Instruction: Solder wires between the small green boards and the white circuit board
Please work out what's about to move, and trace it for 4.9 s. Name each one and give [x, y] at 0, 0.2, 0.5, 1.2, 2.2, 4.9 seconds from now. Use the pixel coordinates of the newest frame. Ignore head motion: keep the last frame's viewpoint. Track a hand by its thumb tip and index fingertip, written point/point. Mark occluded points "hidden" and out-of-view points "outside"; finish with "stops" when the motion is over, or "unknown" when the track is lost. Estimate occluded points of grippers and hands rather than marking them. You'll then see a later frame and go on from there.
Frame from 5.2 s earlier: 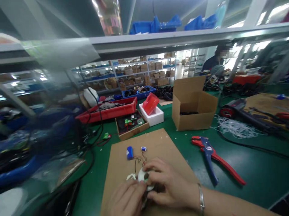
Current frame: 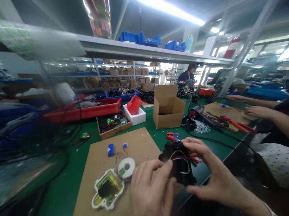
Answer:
black plastic battery case: [179, 163] [167, 181] [161, 172] [149, 156] [148, 148] [148, 148]
yellow, red and white connector wires: [180, 159] [170, 180] [163, 181] [149, 166] [130, 153] [133, 150]
left hand: [165, 175]/[170, 163] [157, 176]/[161, 170] [149, 177]/[153, 182] [158, 165]/[156, 163] [119, 183]/[128, 174] outside/[54, 202]
right hand: [187, 181]/[186, 143] [172, 208]/[170, 156] [169, 197]/[165, 153] [157, 173]/[152, 149] [127, 159]/[127, 166] [133, 146]/[131, 157]

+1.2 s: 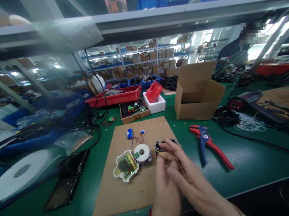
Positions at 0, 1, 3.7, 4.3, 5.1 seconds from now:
blue soldering iron: [36, 179] [36, 179] [50, 187] [123, 146] [132, 148]
black plastic battery case: [165, 147] [165, 138] stops
yellow, red and white connector wires: [163, 158] [145, 140] [147, 138] [154, 150] [156, 156]
left hand: [173, 159]/[172, 156] [134, 164]/[141, 159] [81, 176]/[83, 166] [132, 149]/[131, 147] [138, 150]/[141, 152]
right hand: [171, 168]/[168, 141] [141, 145]/[141, 152] [147, 134]/[145, 144] [147, 148]/[147, 154] [145, 154]/[146, 157]

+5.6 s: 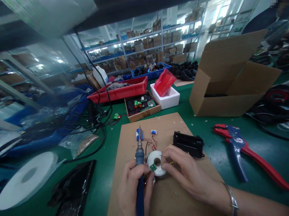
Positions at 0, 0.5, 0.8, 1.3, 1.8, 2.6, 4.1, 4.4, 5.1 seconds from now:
blue soldering iron: [140, 171] [144, 172] [144, 173] [146, 173] [144, 172] [140, 169] hidden [132, 172] [147, 171]
small green board: [153, 167] [156, 169] [156, 171] [158, 172] [156, 172] [155, 172] [154, 171] [154, 171] [157, 174]
yellow, red and white connector wires: [172, 163] [172, 165] [172, 169] [175, 170] [175, 172] [175, 170] [175, 164] [175, 165] [177, 174]
left hand: [147, 172]/[149, 171] [148, 175]/[154, 174] [147, 176]/[154, 175] [150, 176]/[156, 176] [147, 175]/[154, 174] [147, 179]/[148, 174] unknown
right hand: [163, 163]/[164, 169] [163, 165]/[164, 170] [164, 170]/[163, 173] [164, 169]/[163, 173] [165, 171]/[164, 175] [167, 170]/[166, 173] [163, 169]/[164, 171] [163, 168]/[164, 170] [164, 172]/[165, 177]

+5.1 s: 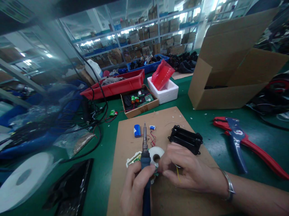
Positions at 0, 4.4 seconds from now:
right hand: [164, 169]/[164, 175] [167, 171]/[171, 176]

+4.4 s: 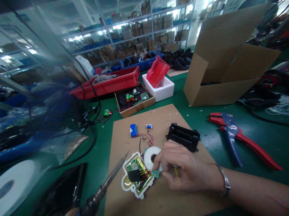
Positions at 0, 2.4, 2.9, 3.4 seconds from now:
right hand: [166, 171]/[170, 177] [166, 171]/[169, 176] [166, 171]/[170, 175] [168, 174]/[163, 173]

